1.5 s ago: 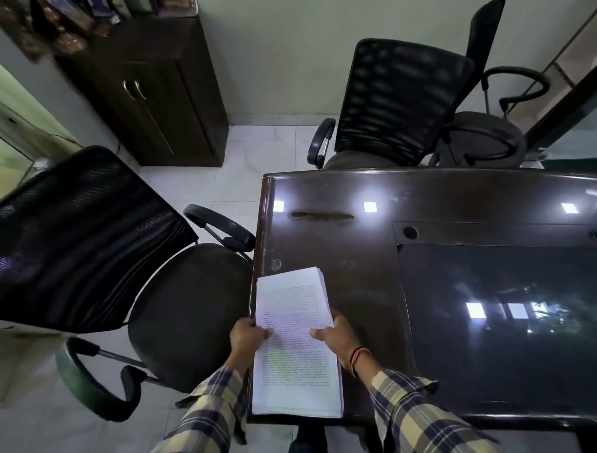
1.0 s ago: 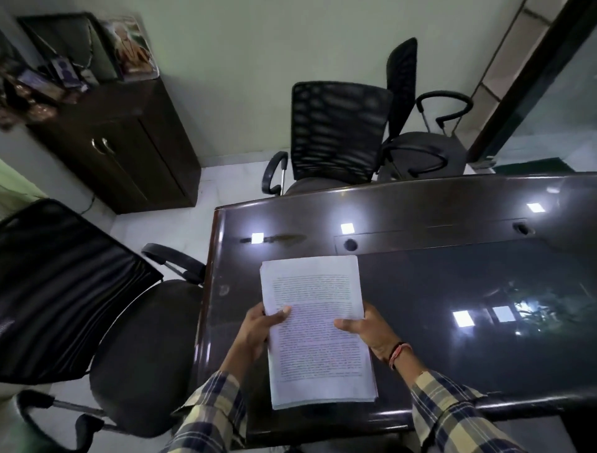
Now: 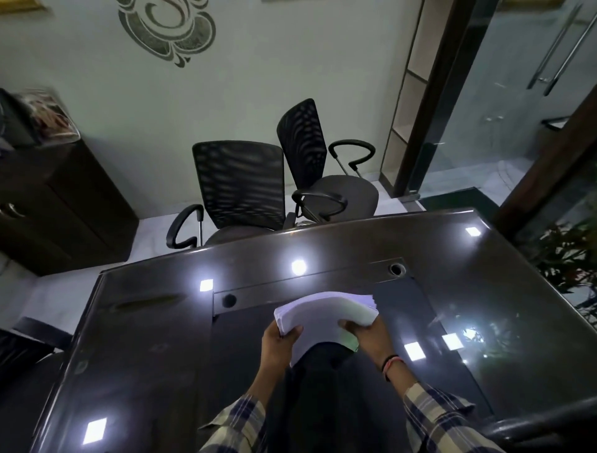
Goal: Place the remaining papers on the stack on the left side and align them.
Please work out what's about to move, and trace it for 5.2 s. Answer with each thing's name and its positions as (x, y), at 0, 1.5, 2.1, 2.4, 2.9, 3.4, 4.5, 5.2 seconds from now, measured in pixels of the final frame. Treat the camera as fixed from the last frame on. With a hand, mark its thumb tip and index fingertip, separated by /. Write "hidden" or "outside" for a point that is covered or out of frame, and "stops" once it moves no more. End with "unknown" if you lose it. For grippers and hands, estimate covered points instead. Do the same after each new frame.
left hand: (301, 328)/(299, 318) (295, 293)/(293, 302) (293, 290)/(293, 301) (297, 293)/(291, 296) (304, 292)/(287, 290) (296, 319)/(295, 309) (285, 329)/(285, 329) (307, 323)/(296, 303)
right hand: (343, 323)/(342, 316) (347, 284)/(349, 286) (346, 282)/(349, 286) (345, 287)/(349, 288) (344, 286)/(350, 290) (302, 320)/(291, 292) (360, 329)/(366, 331) (345, 322)/(339, 300)

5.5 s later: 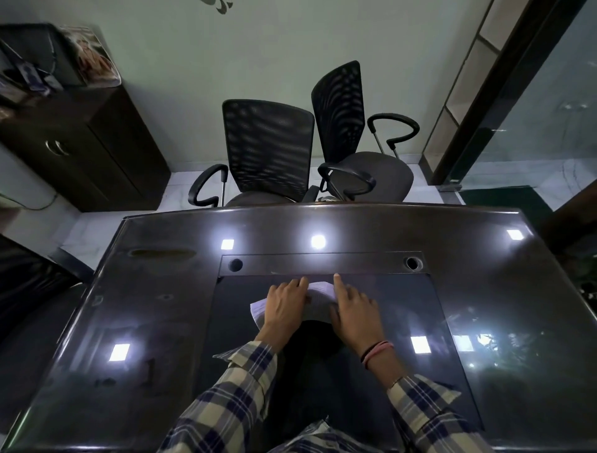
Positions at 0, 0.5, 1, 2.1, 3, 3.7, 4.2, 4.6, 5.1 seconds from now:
stack of printed white papers: (317, 302) (316, 302) (318, 302) (309, 300) (309, 302) (317, 311) (324, 287) (311, 294) (313, 292)
left hand: (307, 294)/(304, 287) (310, 297)/(304, 285) (313, 300)/(305, 286) (292, 301)/(294, 268) (299, 298)/(287, 278) (315, 297)/(314, 289) (304, 285)/(301, 280) (290, 305)/(286, 292) (278, 262)/(281, 274)
right hand: (332, 304)/(339, 276) (331, 330)/(334, 283) (338, 327)/(336, 287) (331, 302)/(308, 276) (329, 303)/(326, 279) (332, 298)/(334, 283) (347, 283)/(351, 267) (329, 300)/(337, 284) (341, 266)/(340, 267)

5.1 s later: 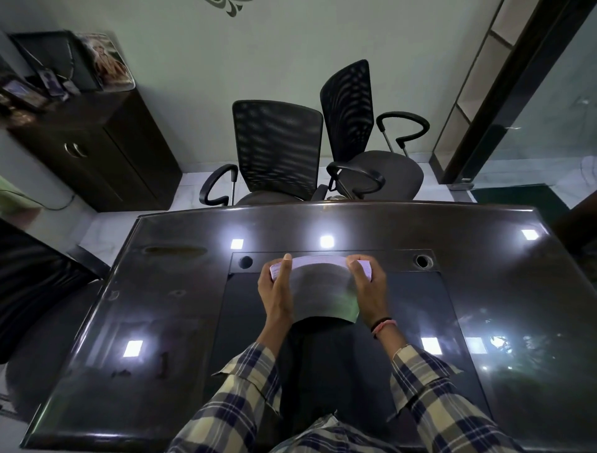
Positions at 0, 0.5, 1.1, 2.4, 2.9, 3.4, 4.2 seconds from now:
stack of printed white papers: (322, 287) (321, 287) (323, 283) (323, 335) stops
left hand: (287, 258)/(290, 269) (303, 285)/(285, 266) (284, 295)/(285, 301) (289, 334)/(284, 341) (289, 333)/(289, 339) (289, 333)/(287, 338) (317, 331)/(303, 306)
right hand: (350, 262)/(349, 263) (340, 279)/(350, 265) (359, 289)/(355, 282) (353, 331)/(361, 334) (352, 329)/(355, 335) (352, 330)/(354, 339) (325, 328)/(340, 308)

